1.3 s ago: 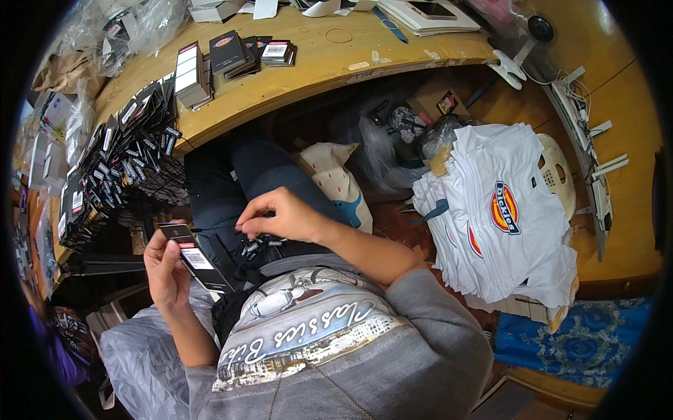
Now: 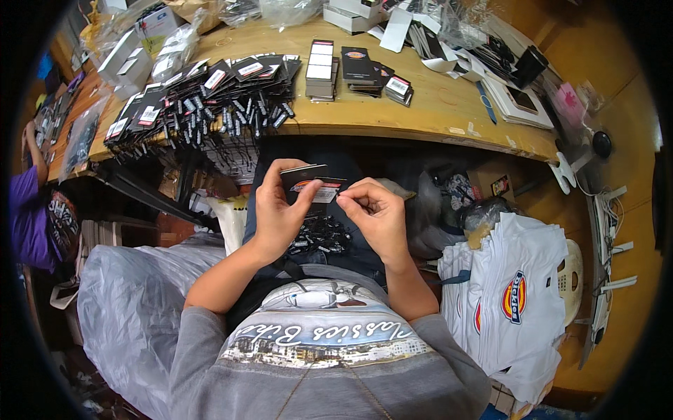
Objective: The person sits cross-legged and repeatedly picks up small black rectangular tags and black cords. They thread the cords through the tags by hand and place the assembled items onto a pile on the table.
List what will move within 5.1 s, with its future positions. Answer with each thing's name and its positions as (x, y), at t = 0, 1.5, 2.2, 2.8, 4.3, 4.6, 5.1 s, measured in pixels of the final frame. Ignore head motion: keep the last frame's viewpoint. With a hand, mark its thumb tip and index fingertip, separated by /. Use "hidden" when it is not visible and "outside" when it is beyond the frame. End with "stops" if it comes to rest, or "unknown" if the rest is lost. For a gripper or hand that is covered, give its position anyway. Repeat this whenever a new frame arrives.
set of black and white hang tags: (313, 187) (330, 189) (335, 186) (329, 193) (305, 209) (321, 213) (332, 200)
black cord with plastic seal: (340, 194) (340, 194) (343, 186) hidden (315, 204) (292, 181) (348, 193)
left hand: (318, 182)/(306, 170) (311, 202)/(316, 180) (313, 201)/(322, 178) (309, 207)/(319, 180) (300, 184)/(298, 186) (272, 166)/(278, 164) (321, 188)/(328, 182)
right hand: (340, 201)/(344, 199) (342, 200)/(350, 197) (346, 192)/(352, 187) (341, 190)/(342, 195) (321, 214)/(323, 207) (341, 211)/(337, 206) (354, 200)/(356, 186)

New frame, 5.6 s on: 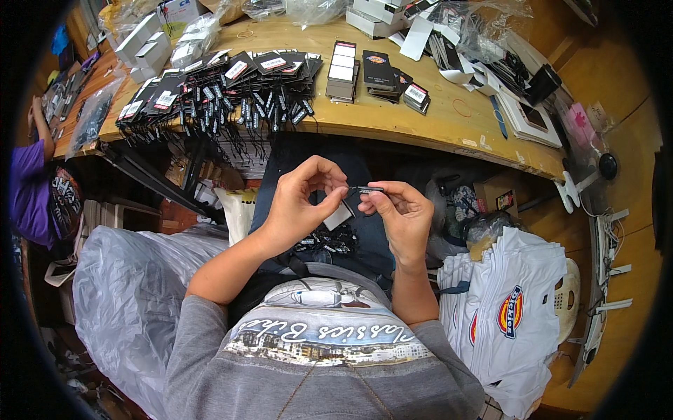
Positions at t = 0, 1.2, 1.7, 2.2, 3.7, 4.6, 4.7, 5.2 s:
set of black and white hang tags: (338, 215) (345, 186) (350, 182) (350, 197) (237, 71) hidden hidden hidden
black Dickies logo tag: (377, 67) (377, 67) (377, 67) (377, 67) (377, 67) (386, 51) (389, 50) (376, 103)
long white tag with black stripes: (343, 61) (343, 61) (343, 61) (343, 61) (343, 61) (350, 48) (354, 49) (351, 123)
black cord with plastic seal: (364, 190) (367, 146) (367, 144) (321, 228) hidden hidden hidden hidden
left hand: (343, 192)/(338, 178) (356, 146)/(367, 143) (361, 148)/(369, 148) (343, 201)/(349, 200) (243, 50)/(238, 34) (350, 34)/(354, 15) (353, 34)/(356, 16) (366, 72)/(367, 69)
right hand: (371, 197)/(372, 184) (374, 146)/(368, 154) (374, 138)/(371, 147) (326, 238)/(334, 238) (436, 92)/(418, 73) (396, 34)/(399, 27) (400, 31)/(403, 25) (416, 93)/(426, 86)

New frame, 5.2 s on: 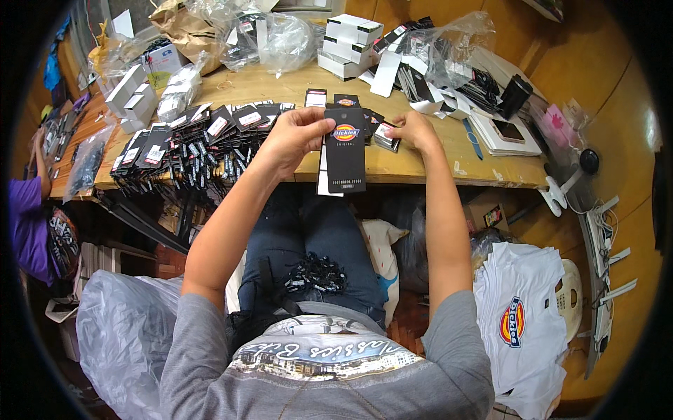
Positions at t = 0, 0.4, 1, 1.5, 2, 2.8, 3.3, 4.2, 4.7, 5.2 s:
black Dickies logo tag: (345, 150) (321, 181) (258, 233) (273, 290) (251, 306) (272, 264) (299, 239) (287, 257) (290, 264) (278, 271)
long white tag with black stripes: (324, 171) (299, 208) (242, 250) hidden hidden hidden (285, 261) (273, 277) (277, 285) (268, 289)
small barcode tag: (386, 133) (387, 129) (257, 213) (287, 285) (260, 306) (282, 251) (308, 219) (289, 234) (291, 242) (281, 248)
bundle of black cords: (314, 275) (314, 275) (314, 275) (314, 275) (297, 279) (329, 257) (379, 229) (423, 115) (418, 120) (418, 120)
black cord with plastic seal: hidden hidden hidden hidden hidden hidden hidden hidden (433, 142) (471, 75)
left hand: (333, 121)/(335, 118) (320, 154)/(322, 152) (248, 201)/(249, 195) (288, 272)/(295, 269) (260, 301)/(267, 298) (278, 238)/(286, 233) (298, 202)/(316, 192) (281, 222)/(292, 217) (283, 229)/(298, 229) (273, 235)/(284, 235)
right hand: (387, 130)/(397, 121) (394, 123)/(396, 120) (314, 242)/(318, 239) (309, 266)/(311, 266) (304, 290)/(293, 258) (330, 249)/(325, 238) (403, 202)/(381, 196) (428, 95)/(437, 92) (431, 142)/(442, 148) (472, 69)/(473, 68)

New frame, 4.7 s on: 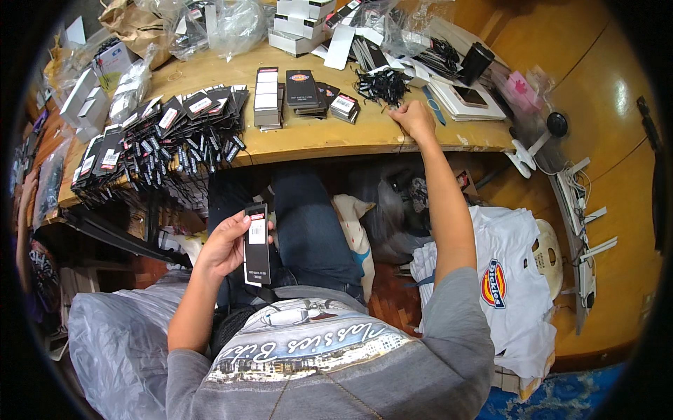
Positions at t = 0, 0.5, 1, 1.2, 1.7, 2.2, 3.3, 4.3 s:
black Dickies logo tag: (258, 252) (247, 261) (243, 262) (247, 240) (245, 257) (274, 260) (249, 222) (252, 212)
small barcode tag: (257, 229) (247, 237) (241, 241) (251, 250) (254, 255) (283, 247) (267, 223) (265, 221)
black cord with plastic seal: (393, 111) (430, 43) (449, 19) (340, 131) (302, 217) (295, 214) (280, 218) (277, 212)
left hand: (246, 216)/(261, 214) (237, 224)/(248, 222) (229, 228)/(242, 226) (241, 238)/(256, 229) (246, 242)/(253, 241) (274, 234)/(283, 234) (260, 221)/(244, 215) (253, 219)/(253, 204)
right hand: (391, 112)/(403, 117) (432, 36)/(432, 35) (446, 10)/(443, 10) (362, 115)/(351, 112) (324, 217)/(322, 209) (338, 183)/(334, 182) (281, 222)/(282, 220) (280, 216)/(284, 215)

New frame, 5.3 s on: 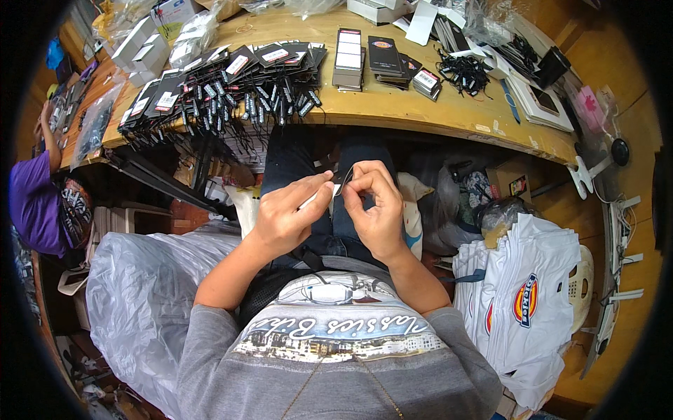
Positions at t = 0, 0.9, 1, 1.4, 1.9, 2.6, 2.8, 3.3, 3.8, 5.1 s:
black Dickies logo tag: (343, 182) (339, 185) (339, 187) (328, 195) (313, 213) (329, 206) (338, 203) (326, 214) (375, 180) (248, 141)
long white tag with black stripes: hidden hidden hidden hidden (311, 205) (317, 212) (319, 213) (323, 218) (363, 191) (288, 137)
small barcode tag: hidden hidden hidden hidden hidden hidden hidden hidden (377, 165) (240, 174)
black cord with plastic seal: hidden hidden hidden hidden (324, 191) (356, 193) (356, 192) (353, 195) (389, 134) (276, 225)
left hand: (318, 200)/(330, 186) (321, 192)/(324, 182) (322, 193)/(328, 185) (323, 192)/(327, 183) (295, 173)/(294, 174) (336, 191)/(339, 179) (342, 191)/(337, 177) (345, 188)/(337, 181) (367, 132)/(384, 139) (243, 191)/(256, 182)
right hand: (343, 190)/(353, 189) (342, 194)/(353, 194) (343, 195)/(352, 194) (335, 199)/(346, 197) (334, 208)/(336, 201) (366, 195)/(363, 183) (366, 194)/(363, 182) (362, 198)/(360, 190) (390, 137)/(393, 137) (324, 283)/(310, 273)

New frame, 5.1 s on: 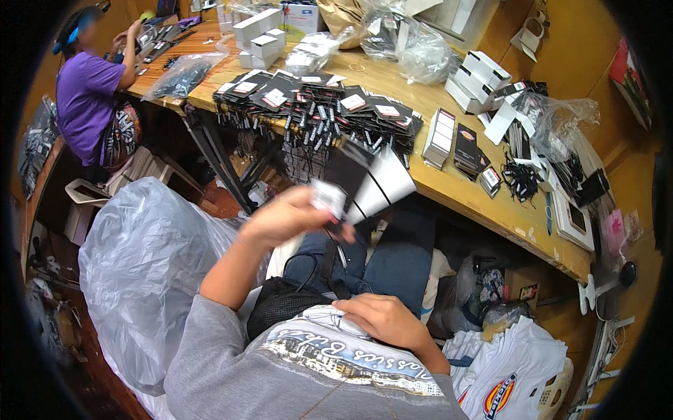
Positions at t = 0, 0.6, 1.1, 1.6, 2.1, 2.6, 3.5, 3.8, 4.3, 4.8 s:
black Dickies logo tag: (347, 173) (208, 78) hidden hidden hidden hidden hidden hidden hidden hidden
small barcode tag: (328, 197) (201, 84) hidden hidden hidden hidden hidden hidden hidden hidden
black Dickies logo tag: (466, 145) (466, 145) (466, 145) (458, 143) (478, 128) (452, 167) (431, 229) (426, 235) (434, 243) (401, 239)
long white tag with black stripes: (442, 132) (442, 132) (442, 132) (434, 129) (462, 117) (430, 193) (412, 245) (406, 250) hidden hidden
small barcode tag: (491, 178) (491, 178) (491, 178) (491, 178) (491, 178) (486, 177) (447, 217) (442, 224) (446, 240) (401, 249)
black cord with plastic seal: hidden hidden hidden hidden hidden hidden (508, 171) (519, 160) (500, 190) (458, 242)
left hand: (326, 213)/(337, 210) (197, 90)/(198, 85) (341, 56)/(343, 41) (430, 135)/(437, 104) (462, 102)/(461, 84) (462, 146)/(463, 143) (443, 206)/(445, 197) (436, 212)/(440, 205) (439, 229)/(445, 222) (397, 244)/(400, 240)
right hand: (352, 315)/(345, 302) (384, 294)/(380, 278) (489, 180)/(489, 176) (459, 148)/(466, 127) (492, 114)/(495, 108) (485, 176)/(496, 172) (511, 173)/(513, 173) (521, 151)/(522, 152) (511, 191)/(510, 185) (466, 247)/(468, 242)

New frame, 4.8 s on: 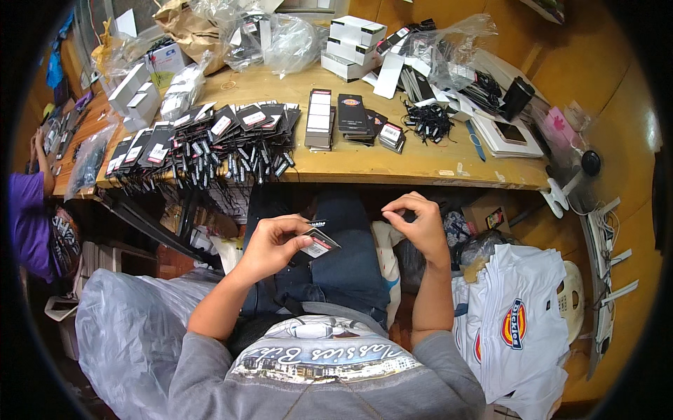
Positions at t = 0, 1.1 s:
black Dickies logo tag: (314, 235) (299, 225)
small barcode tag: (317, 246) (310, 224)
black cord with plastic seal: (379, 213) (325, 224)
left hand: (312, 242)/(313, 238) (301, 216)/(288, 212)
right hand: (388, 214)/(388, 209) (326, 229)/(328, 224)

